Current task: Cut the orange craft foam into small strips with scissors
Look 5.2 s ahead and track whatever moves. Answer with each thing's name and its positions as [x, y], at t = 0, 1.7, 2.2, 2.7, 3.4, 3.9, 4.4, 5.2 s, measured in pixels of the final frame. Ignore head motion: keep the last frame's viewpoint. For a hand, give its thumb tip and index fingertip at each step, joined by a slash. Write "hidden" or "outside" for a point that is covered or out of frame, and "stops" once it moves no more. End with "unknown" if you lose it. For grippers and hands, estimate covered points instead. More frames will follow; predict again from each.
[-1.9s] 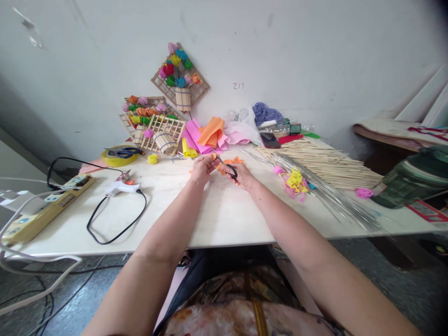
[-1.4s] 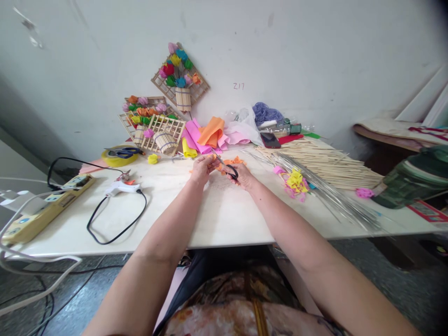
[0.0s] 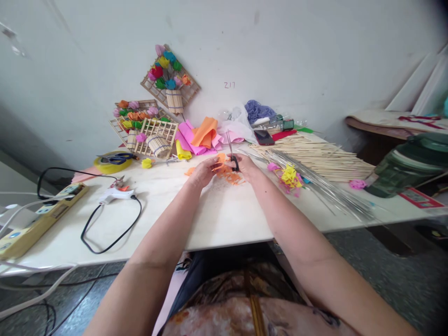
black-handled scissors: [232, 157] hidden hidden hidden [241, 155] [234, 156] [232, 159] [225, 162]
folded orange craft foam strip: hidden hidden hidden [223, 161] [231, 163] [226, 162] [223, 159] [207, 153]
left hand: [219, 159]/[220, 158] [214, 169]/[213, 169] [219, 170]/[221, 171] [221, 163]/[219, 165] [228, 167]/[229, 168] [229, 167]/[223, 169] [227, 162]/[219, 166] [213, 153]/[206, 160]

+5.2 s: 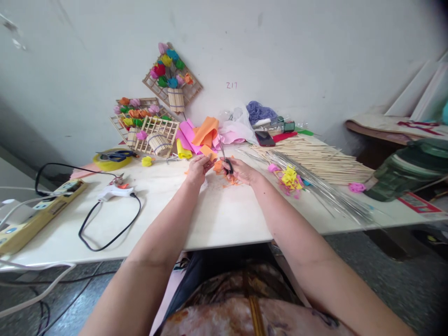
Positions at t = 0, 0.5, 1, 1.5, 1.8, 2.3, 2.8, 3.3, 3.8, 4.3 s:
black-handled scissors: [226, 162] [221, 165] stops
left hand: [214, 153]/[207, 160] [207, 152]/[204, 154] stops
right hand: [219, 164]/[220, 162] [213, 167]/[218, 171] [212, 168]/[218, 172] [212, 169]/[217, 173] [211, 168]/[217, 173] [210, 167]/[217, 172] [210, 167]/[216, 173] [210, 167]/[216, 172] [210, 170]/[214, 173] [211, 168]/[218, 173]

